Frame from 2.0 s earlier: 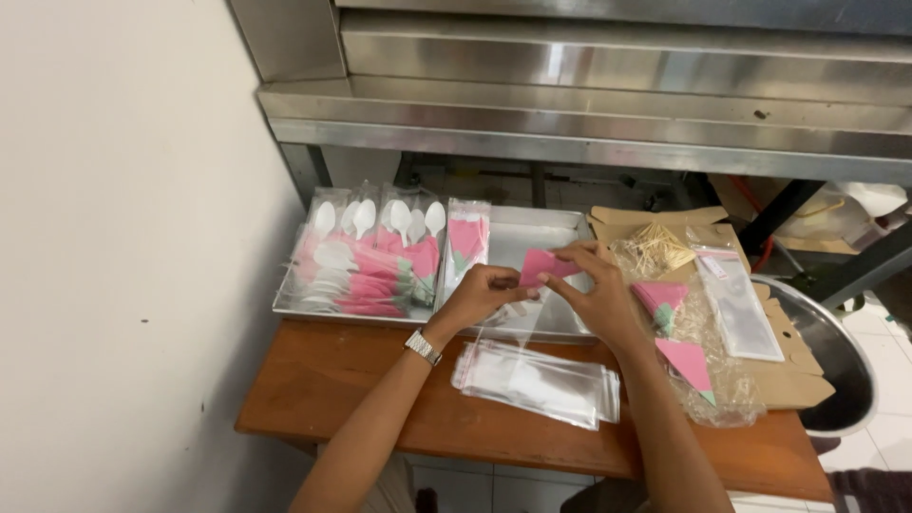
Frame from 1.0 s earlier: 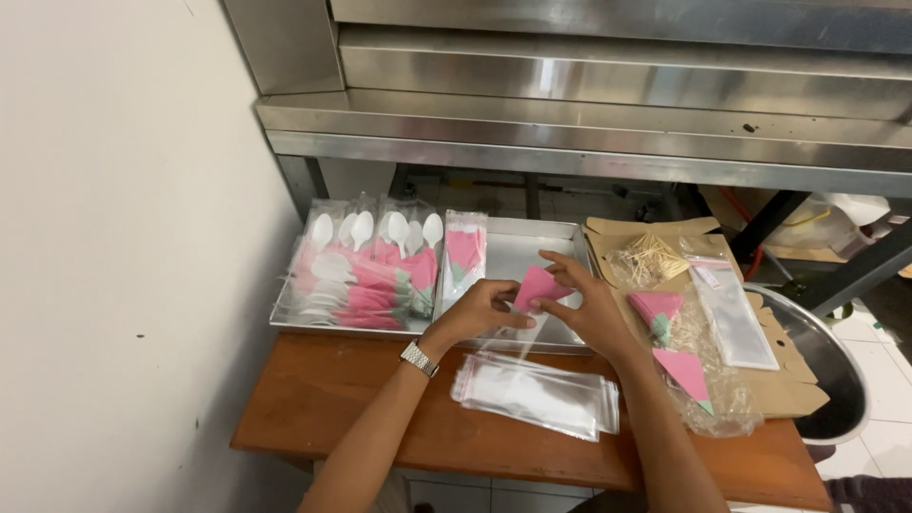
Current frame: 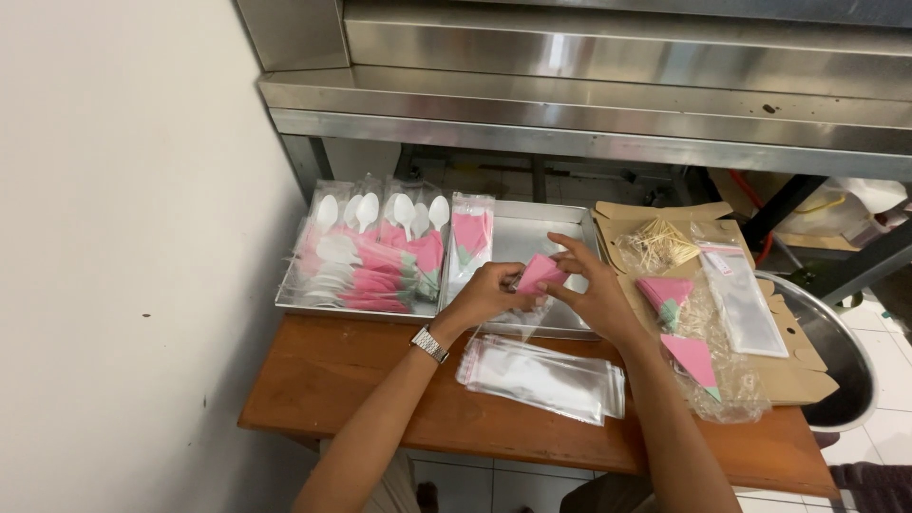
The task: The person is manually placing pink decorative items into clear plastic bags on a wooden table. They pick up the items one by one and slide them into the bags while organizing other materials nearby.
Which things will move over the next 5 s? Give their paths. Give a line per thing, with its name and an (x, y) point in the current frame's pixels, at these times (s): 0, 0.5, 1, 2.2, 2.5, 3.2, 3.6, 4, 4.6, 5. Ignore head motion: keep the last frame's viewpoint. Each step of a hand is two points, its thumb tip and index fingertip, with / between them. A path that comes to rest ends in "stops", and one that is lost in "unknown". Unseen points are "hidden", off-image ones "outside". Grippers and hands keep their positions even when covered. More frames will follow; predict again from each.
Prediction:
pink and green folded napkin: (540, 276) (532, 278) (527, 281) (521, 247) (506, 267) (513, 250) stops
clear plastic bag: (519, 313) (522, 307) (525, 300) (520, 255) (505, 280) (526, 256) stops
left hand: (545, 304)/(546, 286) (548, 302)/(546, 287) (542, 303)/(543, 284) (508, 250)/(484, 218) (501, 277)/(498, 256) (497, 276)/(496, 258) (515, 291)/(510, 289) (517, 297)/(506, 300) (512, 294)/(502, 292) (513, 280)/(512, 275)
right hand: (542, 290)/(547, 235) (541, 290)/(544, 237) (542, 291)/(542, 238) (537, 274)/(559, 239) (523, 294)/(524, 276) (512, 288)/(516, 291) (516, 288)/(521, 294) (523, 291)/(524, 296) (526, 297)/(525, 291) (517, 382)/(512, 365)

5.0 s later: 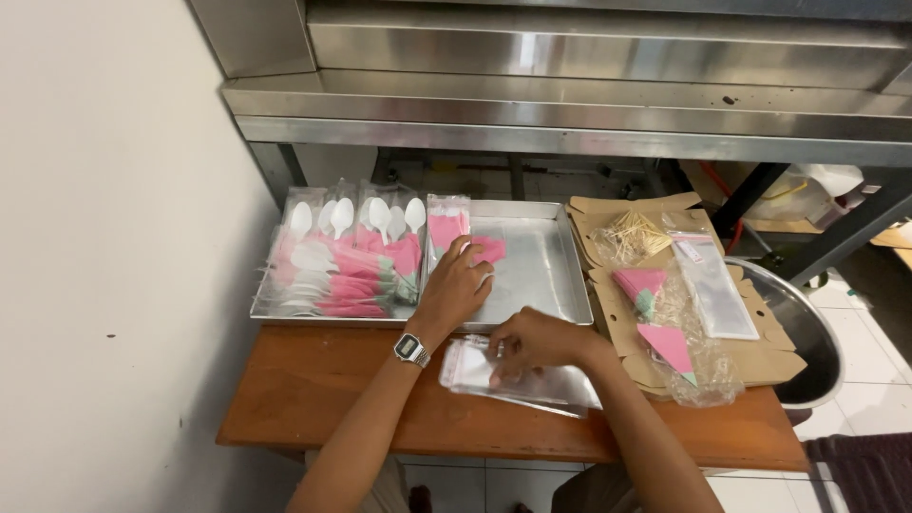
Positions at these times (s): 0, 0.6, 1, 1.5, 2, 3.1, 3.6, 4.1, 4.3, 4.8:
clear plastic bag: hidden (514, 376) (511, 376) (531, 292) (515, 287) (527, 287) (507, 284) (500, 295) (508, 289) (513, 300)
left hand: (490, 279)/(489, 274) (491, 280)/(489, 277) (490, 276)/(490, 274) (519, 264)/(520, 258) (516, 259)/(517, 256) (515, 264)/(522, 259) (511, 267)/(517, 261) (521, 290)/(500, 236) (522, 289)/(494, 223) (523, 280)/(526, 274)
right hand: (498, 381)/(492, 364) (494, 380)/(500, 370) (489, 390)/(501, 378) (531, 258)/(532, 250) (527, 255)/(521, 253) (536, 259)/(528, 245) (517, 276)/(520, 255) (531, 257)/(538, 238) (528, 270)/(535, 235) (533, 255)/(532, 246)

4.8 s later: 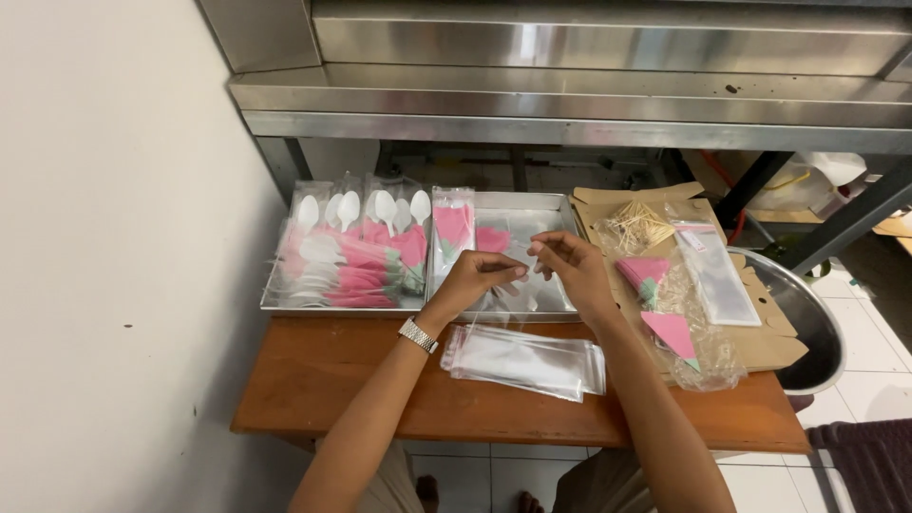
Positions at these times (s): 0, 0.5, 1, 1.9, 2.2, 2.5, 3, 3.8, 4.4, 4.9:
clear plastic bag: (516, 292) (505, 303) (506, 308) (501, 305) (494, 307) (495, 305) (500, 299) (496, 300) (493, 303) (500, 308)
pink and green folded napkin: (671, 335) (671, 335) (672, 335) (630, 248) (547, 206) (557, 217) (549, 224) (538, 245) (527, 250) (526, 260)
left hand: (525, 273)/(528, 267) (523, 272)/(518, 261) (526, 276)/(520, 265) (518, 265)/(512, 255) (513, 265)/(506, 252) (523, 272)/(520, 258) (522, 265)/(521, 255) (522, 268)/(523, 263) (517, 269)/(504, 283) (523, 282)/(517, 281)
right hand: (535, 248)/(534, 239) (602, 221)/(581, 224) (678, 341)/(677, 317) (628, 257)/(633, 242) (553, 215)/(555, 206) (561, 229)/(564, 224) (552, 234)/(558, 228) (536, 253)/(542, 239) (534, 260)/(529, 232) (532, 269)/(527, 226)

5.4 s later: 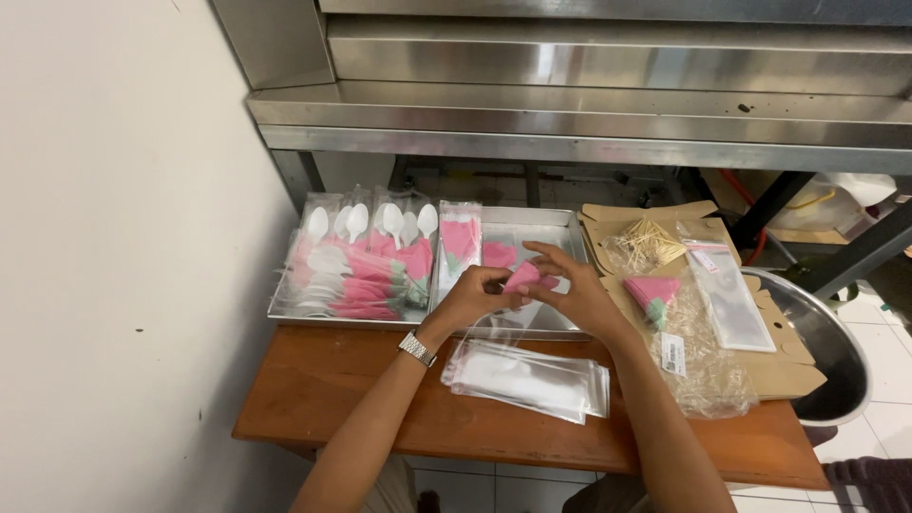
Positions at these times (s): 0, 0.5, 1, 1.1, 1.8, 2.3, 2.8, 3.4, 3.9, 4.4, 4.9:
clear plastic bag: (506, 319) (506, 319) (505, 320) (505, 320) (499, 322) (502, 312) (499, 265) stops
pink and green folded napkin: (523, 279) (519, 282) (517, 286) (517, 287) (514, 295) (513, 300) (500, 257) stops
left hand: (523, 302)/(523, 293) (523, 303)/(524, 289) (524, 309)/(526, 292) (526, 309)/(529, 292) (534, 308)/(536, 287) (522, 299)/(522, 282) (496, 255)/(487, 236) (502, 287)/(500, 282) (514, 301)/(497, 295) (495, 293)/(495, 269) (499, 278)/(499, 265)
right hand: (526, 294)/(521, 245) (522, 298)/(519, 243) (525, 296)/(522, 240) (526, 295)/(521, 241) (528, 296)/(518, 246) (530, 295)/(521, 246) (518, 276)/(537, 238) (514, 283)/(513, 266) (521, 299)/(516, 299) (521, 303)/(514, 296) (494, 351)/(498, 347)

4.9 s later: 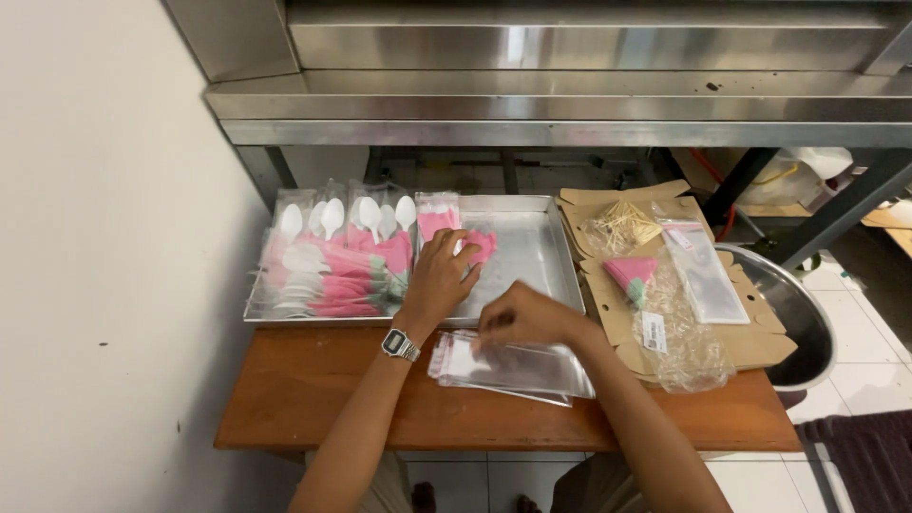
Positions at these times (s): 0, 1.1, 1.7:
left hand: (479, 268)/(478, 254) (480, 263)/(480, 258) (506, 269)/(512, 260)
right hand: (478, 342)/(481, 337) (501, 320)/(493, 319) (605, 255)/(615, 256)

